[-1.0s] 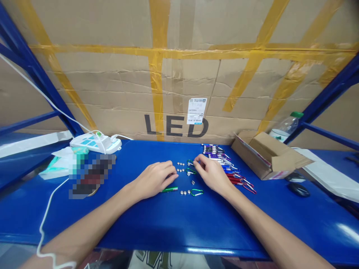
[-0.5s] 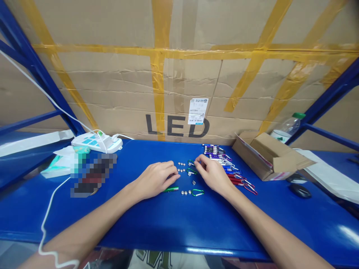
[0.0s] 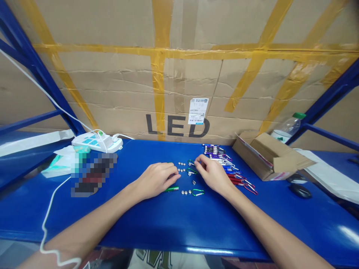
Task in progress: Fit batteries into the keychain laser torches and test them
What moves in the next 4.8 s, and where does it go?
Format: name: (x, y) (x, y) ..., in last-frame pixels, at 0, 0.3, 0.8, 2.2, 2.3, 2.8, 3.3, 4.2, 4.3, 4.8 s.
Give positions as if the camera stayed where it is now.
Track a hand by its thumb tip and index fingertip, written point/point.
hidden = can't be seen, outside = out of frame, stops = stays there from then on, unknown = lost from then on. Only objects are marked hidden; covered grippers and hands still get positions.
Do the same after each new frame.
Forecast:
green torch barrel: (172, 189) (172, 189) (172, 189) (172, 189) (172, 189) (173, 188) (173, 181) (174, 170) stops
left hand: (180, 176)/(174, 178) (180, 176)/(174, 179) (181, 174)/(177, 177) (183, 190)/(177, 186) (182, 190)/(177, 185) (179, 191)/(175, 186) (179, 178)/(176, 177) (179, 171)/(180, 165) (179, 169)/(181, 163) (180, 167)/(178, 162)
right hand: (196, 162)/(196, 166) (196, 161)/(196, 166) (194, 163)/(195, 168) (196, 161)/(196, 166) (198, 160)/(198, 164) (196, 161)/(196, 165) (195, 162)/(194, 166) (188, 180)/(189, 180) (186, 188)/(189, 186) (184, 195)/(183, 194)

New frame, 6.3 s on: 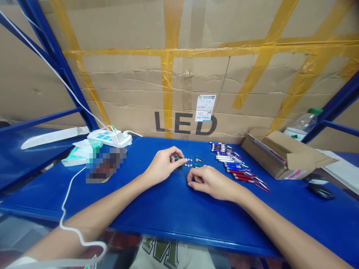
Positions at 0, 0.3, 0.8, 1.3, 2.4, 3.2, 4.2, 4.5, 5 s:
right hand: (189, 183)/(191, 187) (190, 182)/(192, 186) (191, 180)/(192, 184) (190, 179)/(192, 183) (188, 179)/(194, 183) (188, 179)/(193, 183) (189, 173)/(194, 179) (191, 170)/(195, 177) (196, 163)/(199, 169)

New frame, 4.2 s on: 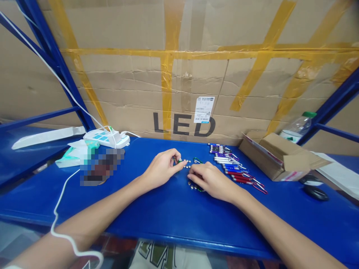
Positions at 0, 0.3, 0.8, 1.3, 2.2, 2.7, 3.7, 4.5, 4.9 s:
green torch barrel: (179, 162) (179, 163) (179, 164) (180, 168) (185, 173) (185, 173) (184, 172) (180, 176) (180, 175)
left hand: (187, 162)/(179, 163) (188, 164)/(179, 164) (189, 165)/(178, 165) (190, 166)/(182, 164) (188, 168)/(190, 167) (188, 169)/(191, 164) (188, 168)/(188, 166) (185, 172)/(183, 169) (185, 172)/(183, 170)
right hand: (187, 175)/(192, 181) (190, 172)/(194, 178) (195, 165)/(198, 171) (202, 161)/(201, 163) (202, 161)/(200, 163) (201, 161)/(200, 163) (192, 183)/(198, 183) (195, 189)/(195, 191) (193, 190)/(198, 188)

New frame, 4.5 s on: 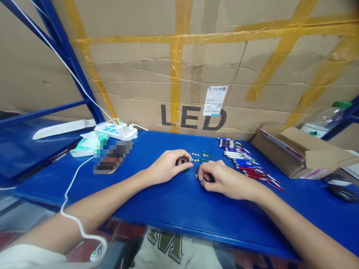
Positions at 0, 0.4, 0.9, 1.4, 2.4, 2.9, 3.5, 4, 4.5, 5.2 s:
right hand: (204, 183)/(204, 184) (202, 183)/(206, 182) (201, 179)/(206, 182) (200, 178)/(205, 182) (208, 173)/(208, 175) (205, 176)/(209, 178) (203, 171)/(206, 177) (204, 159)/(202, 158) (200, 160)/(199, 160) (201, 164)/(198, 161)

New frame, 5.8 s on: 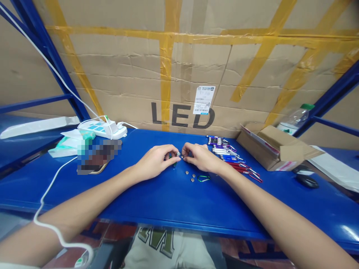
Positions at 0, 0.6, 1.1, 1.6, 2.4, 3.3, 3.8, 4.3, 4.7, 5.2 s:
right hand: (185, 157)/(185, 156) (186, 155)/(185, 155) (182, 155)/(182, 155) (183, 152)/(181, 155) (190, 149)/(187, 151) (190, 150)/(189, 152) (190, 149)/(190, 152) (192, 148)/(190, 151) (186, 150)/(186, 150) (188, 154)/(185, 151)

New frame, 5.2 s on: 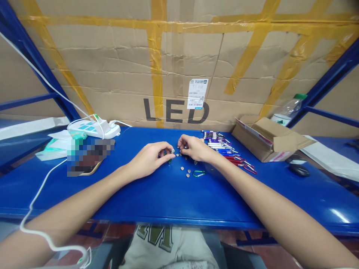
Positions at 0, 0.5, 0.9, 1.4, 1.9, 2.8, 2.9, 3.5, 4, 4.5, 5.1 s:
silver button battery: (182, 168) (182, 168) (182, 168) (182, 168) (182, 168) hidden hidden hidden hidden (177, 153) hidden
left hand: (176, 155)/(173, 154) (175, 155)/(173, 154) (176, 155)/(173, 154) (175, 155)/(173, 153) (175, 155)/(173, 152) (175, 158)/(174, 156) (175, 156)/(173, 156) (176, 157)/(173, 157) (176, 158)/(174, 156) (178, 160)/(177, 160) (179, 162)/(177, 162)
right hand: (183, 150)/(180, 147) (180, 146)/(178, 144) (181, 148)/(178, 146) (182, 150)/(181, 147) (187, 142)/(185, 142) (190, 176)/(187, 172) (190, 176)/(187, 173) (194, 171)/(189, 168) (191, 164)/(186, 161) (181, 156)/(178, 149) (179, 156)/(176, 147)

